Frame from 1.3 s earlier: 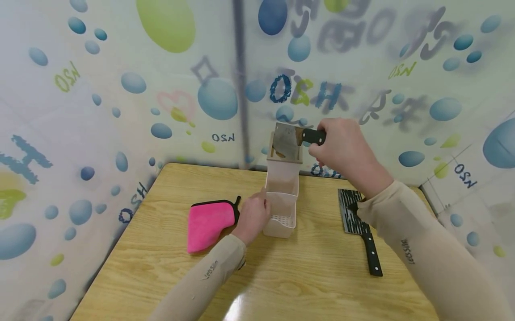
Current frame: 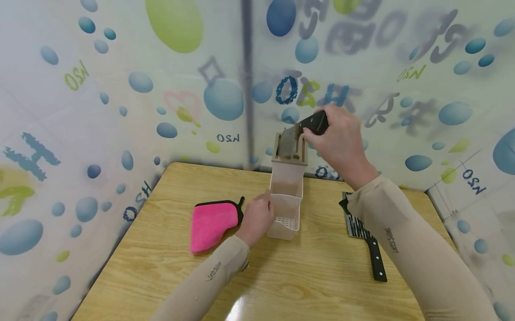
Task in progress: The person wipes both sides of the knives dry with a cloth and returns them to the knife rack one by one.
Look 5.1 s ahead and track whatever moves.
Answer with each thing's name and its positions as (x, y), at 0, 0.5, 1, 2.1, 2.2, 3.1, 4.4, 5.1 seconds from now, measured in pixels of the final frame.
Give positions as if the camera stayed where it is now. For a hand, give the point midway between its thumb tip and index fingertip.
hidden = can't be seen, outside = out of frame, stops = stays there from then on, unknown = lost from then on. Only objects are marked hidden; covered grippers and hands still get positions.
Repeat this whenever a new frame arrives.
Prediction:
plain steel cleaver with black handle: (297, 132) (294, 128) (288, 126) (285, 121) (284, 121) (281, 131) (279, 138) (279, 138)
right hand: (308, 124) (302, 122) (289, 121) (282, 112) (282, 111) (277, 119) (275, 125) (287, 149)

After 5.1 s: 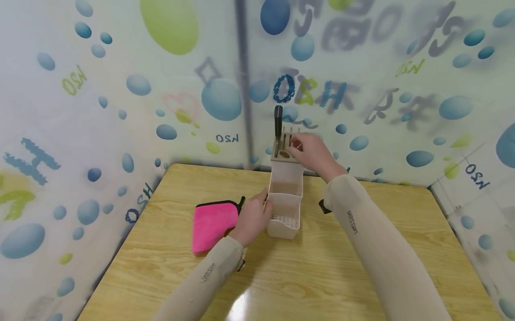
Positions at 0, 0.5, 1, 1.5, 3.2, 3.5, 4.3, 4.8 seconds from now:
black striped cleaver: (354, 225) (354, 225) (354, 225) (354, 225) hidden hidden (355, 210) (359, 201)
pink cloth with black trim: (214, 223) (214, 223) (214, 223) (218, 218) (219, 216) (218, 215) (217, 213) (225, 204)
left hand: (264, 193) (251, 196) (227, 207) (216, 214) (217, 226) (214, 222) (210, 219) (216, 205)
right hand: (285, 148) (314, 161) (336, 186) (357, 212) unknown

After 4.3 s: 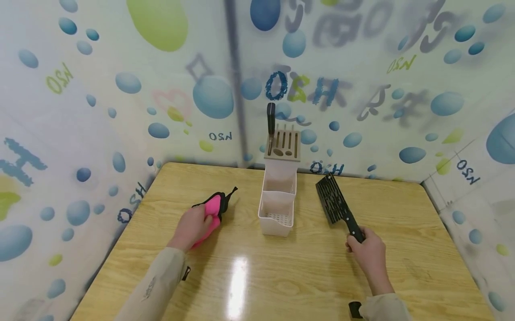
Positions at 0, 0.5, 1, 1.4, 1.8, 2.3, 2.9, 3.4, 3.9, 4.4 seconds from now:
black striped cleaver: (340, 210) (341, 202) (336, 193) (332, 185) (329, 183) (321, 176) (311, 176) (305, 182) (299, 188) (300, 190)
pink cloth with black trim: (210, 212) (216, 203) (221, 196) (228, 188) (237, 183) (242, 177) (253, 167) (257, 157) stops
left hand: (203, 218) (209, 204) (215, 195) (220, 188) (227, 188) (234, 178) (245, 167) (250, 159) (258, 157) (262, 155)
right hand: (348, 233) (348, 226) (345, 219) (343, 216) (340, 215) (336, 212) (323, 209) (312, 213) (305, 218) (302, 219)

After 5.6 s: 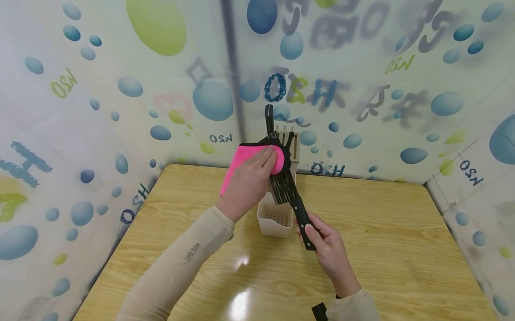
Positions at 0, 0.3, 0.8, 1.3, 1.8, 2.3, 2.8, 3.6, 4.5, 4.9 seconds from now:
black striped cleaver: (288, 189) (289, 189) (291, 189) (295, 186) (298, 182) (300, 178) (298, 179) (292, 183) (287, 186) (289, 186)
pink cloth with black trim: (253, 163) (255, 166) (257, 171) (259, 176) (258, 175) (257, 177) (253, 174) (247, 165) (236, 154) (237, 158)
left hand: (267, 160) (271, 166) (278, 174) (283, 182) (283, 184) (281, 186) (276, 183) (268, 168) (255, 153) (256, 157)
right hand: (298, 217) (298, 216) (299, 214) (300, 211) (302, 209) (307, 206) (306, 208) (304, 211) stops

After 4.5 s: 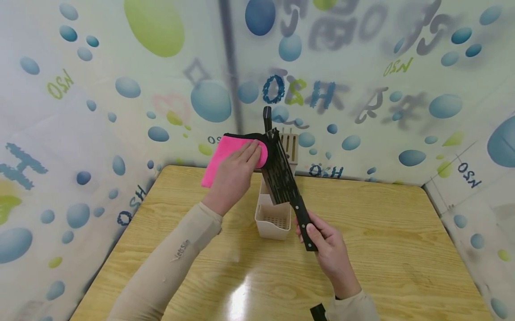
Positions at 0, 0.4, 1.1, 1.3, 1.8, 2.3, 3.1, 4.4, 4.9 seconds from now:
pink cloth with black trim: (234, 156) (235, 160) (242, 172) (245, 175) (248, 181) (249, 183) (255, 179) (247, 161) (242, 153)
left hand: (253, 154) (254, 159) (264, 174) (267, 179) (270, 185) (272, 189) (279, 188) (269, 163) (263, 154)

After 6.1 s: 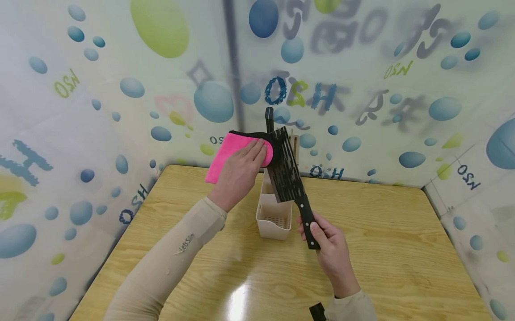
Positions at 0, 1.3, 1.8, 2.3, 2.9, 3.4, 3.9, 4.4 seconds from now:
black striped cleaver: (293, 187) (292, 188) (295, 188) (298, 184) (302, 176) (301, 175) stops
pink cloth with black trim: (237, 154) (254, 167) (257, 171) (256, 173) (256, 176) (258, 178) (261, 176) (267, 183)
left hand: (258, 153) (275, 173) (279, 177) (278, 180) (277, 182) (281, 186) (286, 188) (292, 193)
right hand: (304, 215) (300, 215) (303, 214) (306, 212) (313, 206) stops

